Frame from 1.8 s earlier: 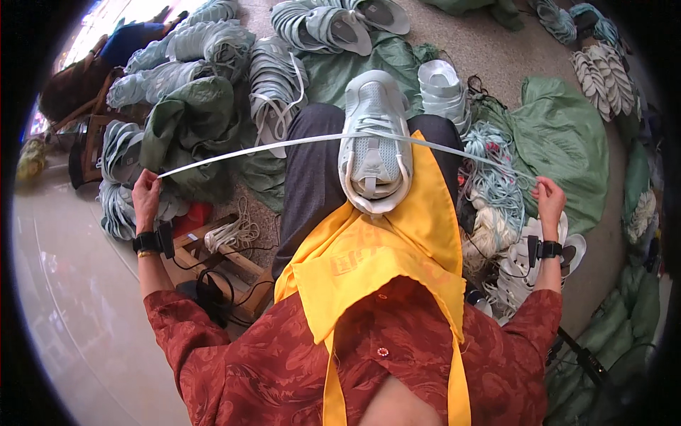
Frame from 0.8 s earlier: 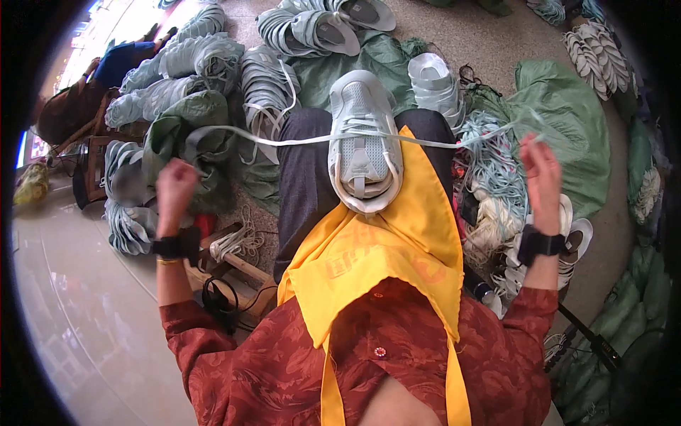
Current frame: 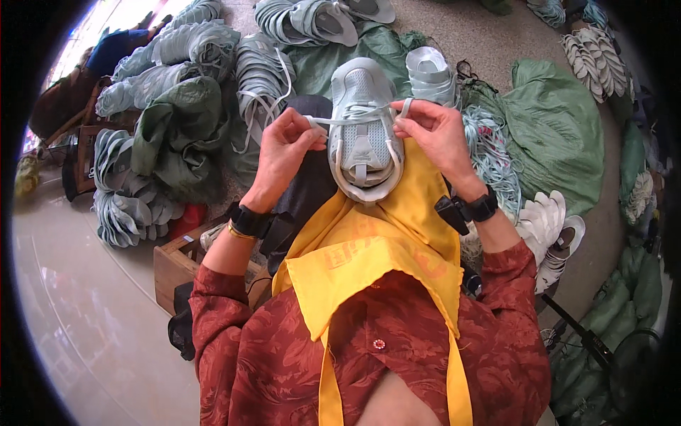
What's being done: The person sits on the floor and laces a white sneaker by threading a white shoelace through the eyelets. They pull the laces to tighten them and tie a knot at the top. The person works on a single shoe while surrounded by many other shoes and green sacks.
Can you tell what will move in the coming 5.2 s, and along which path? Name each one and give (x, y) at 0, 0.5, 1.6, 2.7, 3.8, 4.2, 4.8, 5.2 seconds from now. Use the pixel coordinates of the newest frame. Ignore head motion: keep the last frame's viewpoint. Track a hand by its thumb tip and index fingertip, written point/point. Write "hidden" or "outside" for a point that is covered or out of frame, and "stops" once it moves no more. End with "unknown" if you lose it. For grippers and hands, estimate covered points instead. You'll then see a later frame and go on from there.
white shoelace: (360, 116) (359, 117) (361, 113) (358, 120) (331, 122) (362, 127) stops
left hand: (320, 127)/(313, 132) (322, 128)/(318, 131) (334, 123)/(328, 121) (348, 136)/(331, 128) (387, 144)/(384, 127) (268, 130)/(265, 137) (311, 141)/(308, 124) (333, 120)/(331, 115)
right hand: (399, 120)/(392, 108) (393, 124)/(396, 115) (393, 130)/(398, 124) (362, 135)/(363, 130) (401, 108)/(399, 120) (462, 134)/(463, 143) (434, 139)/(432, 130) (408, 151)/(410, 147)

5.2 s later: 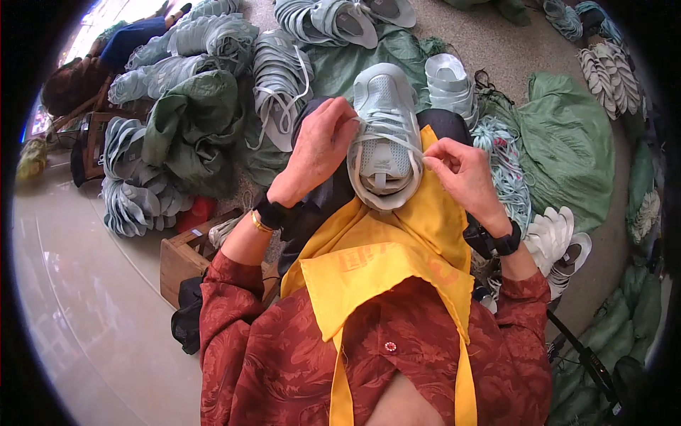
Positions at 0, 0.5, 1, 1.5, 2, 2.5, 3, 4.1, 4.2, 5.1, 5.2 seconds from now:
white shoelace: (383, 132) (384, 131) (387, 135) (386, 133) (385, 131) (384, 135) (385, 133) (414, 151) (413, 149) (388, 122) (388, 121)
left hand: (354, 124)/(352, 119) (364, 120)/(355, 132) (369, 136)/(359, 131) (369, 138)/(356, 139) (359, 146)/(344, 139) (342, 152)/(331, 154) (340, 156)/(333, 158) (367, 149)/(362, 151) (367, 151)/(363, 150) (385, 182)/(377, 165) (385, 189)/(381, 168)
right hand: (426, 161)/(428, 157) (426, 159)/(427, 160) (444, 151)/(445, 150) (409, 126)/(414, 124) (404, 122)/(404, 120) (419, 156)/(424, 162) (426, 108)/(430, 112) (496, 145)/(496, 175) (491, 142)/(491, 166) (405, 148)/(409, 147) (405, 147)/(409, 146)

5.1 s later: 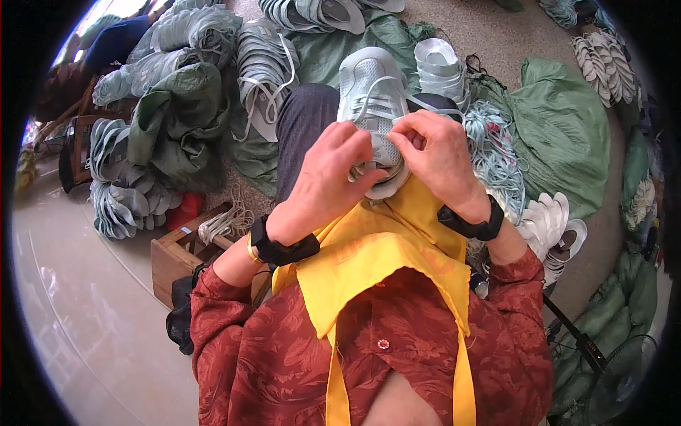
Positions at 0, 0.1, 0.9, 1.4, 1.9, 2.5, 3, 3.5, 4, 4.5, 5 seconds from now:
white shoelace: (377, 108) (377, 107) (375, 105) (374, 103) (372, 103) (375, 102) (374, 102) (372, 106) (374, 108) (356, 120) (342, 125)
left hand: (376, 171)/(366, 153) (376, 178)/(371, 156) (372, 168)/(369, 163) (364, 176)/(368, 163) (364, 176)/(372, 161) (372, 169)/(374, 163) (365, 176)/(374, 161) (361, 145)/(356, 136) (361, 128)/(357, 121) (261, 119)/(258, 123) (165, 187)/(162, 189)
right hand: (395, 135)/(400, 134) (395, 134)/(400, 133) (391, 128)/(394, 128) (383, 125)/(385, 126) (380, 123)/(382, 129) (387, 126)/(386, 129) (376, 125)/(378, 128) (381, 126)/(379, 127) (379, 127)/(379, 129) (394, 118)/(392, 118) (384, 104)/(374, 95)

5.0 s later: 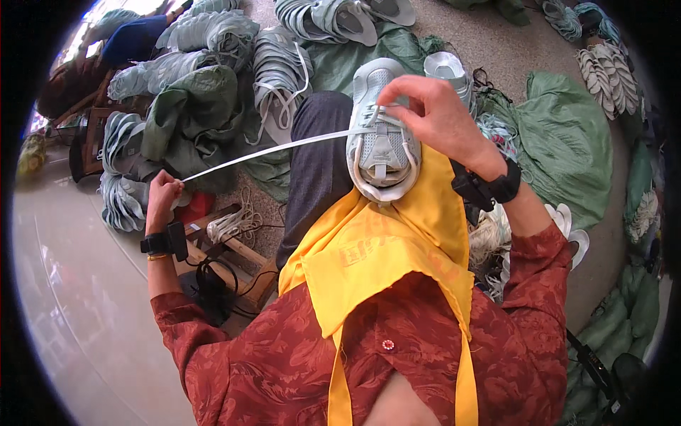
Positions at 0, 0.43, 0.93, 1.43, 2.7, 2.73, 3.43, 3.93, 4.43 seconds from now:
white shoelace: (354, 131) (369, 127) (381, 125) (406, 130) (383, 121) (384, 122) (379, 118) stops
left hand: (178, 181)/(174, 183) (255, 143)/(251, 141) (336, 144)/(334, 138) (392, 131)/(386, 121) (363, 142)/(369, 132) (365, 143)/(370, 134) (364, 137)/(361, 133) stops
right hand: (394, 112)/(386, 103) (398, 121)/(402, 116) (438, 148)/(439, 142) (455, 152)/(453, 143) (388, 149)/(390, 138) (388, 149)/(390, 138) (389, 175)/(387, 169) stops

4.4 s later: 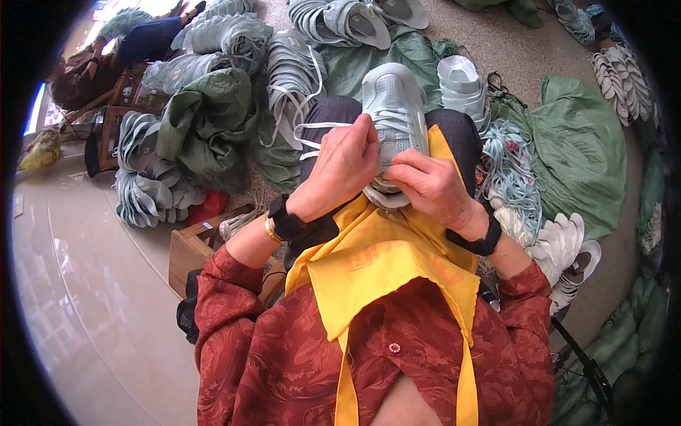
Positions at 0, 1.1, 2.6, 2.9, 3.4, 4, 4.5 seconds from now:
white shoelace: (387, 122) (391, 123) (422, 132) (425, 135) (390, 134) (390, 129) (388, 135)
left hand: (373, 143)/(368, 137) (375, 138)/(376, 134) (385, 125)/(385, 123) (390, 129)/(397, 118) (366, 139)/(360, 133) (345, 132)/(336, 131) (304, 143)/(297, 141)
right hand: (398, 180)/(394, 176) (404, 139)/(405, 135) (581, 154)/(574, 147) (592, 171)/(584, 163) (543, 145)/(542, 136) (446, 140)/(447, 135) (494, 148)/(493, 143)

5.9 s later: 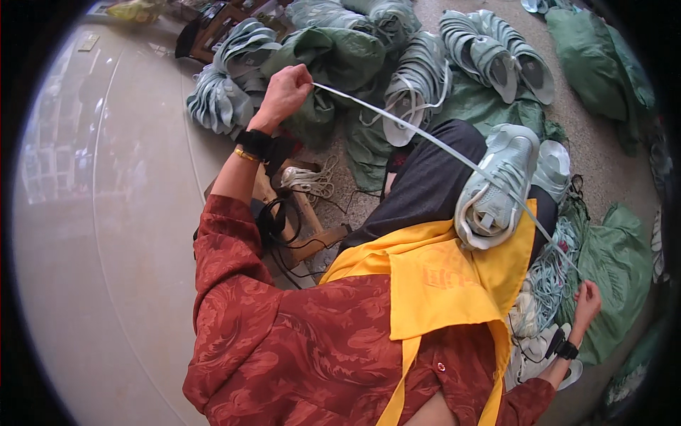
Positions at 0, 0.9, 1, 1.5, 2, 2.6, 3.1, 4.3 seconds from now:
white shoelace: (495, 182) (502, 179) (502, 178) (501, 178) (504, 178) (503, 179) (506, 178) (512, 172)
left hand: (309, 83)/(306, 81) (471, 180)/(462, 177) (476, 171)/(467, 169) (474, 171)/(467, 168) (475, 174)/(471, 168) (475, 174)/(467, 171) (483, 179)/(475, 169) (484, 177)/(482, 167)
right hand: (585, 282)/(582, 282) (532, 227)/(530, 222) (529, 221)/(527, 217) (527, 217)/(524, 211) (525, 206)/(527, 203) (516, 207)/(524, 209) (511, 217)/(522, 211) (525, 207)/(529, 205)

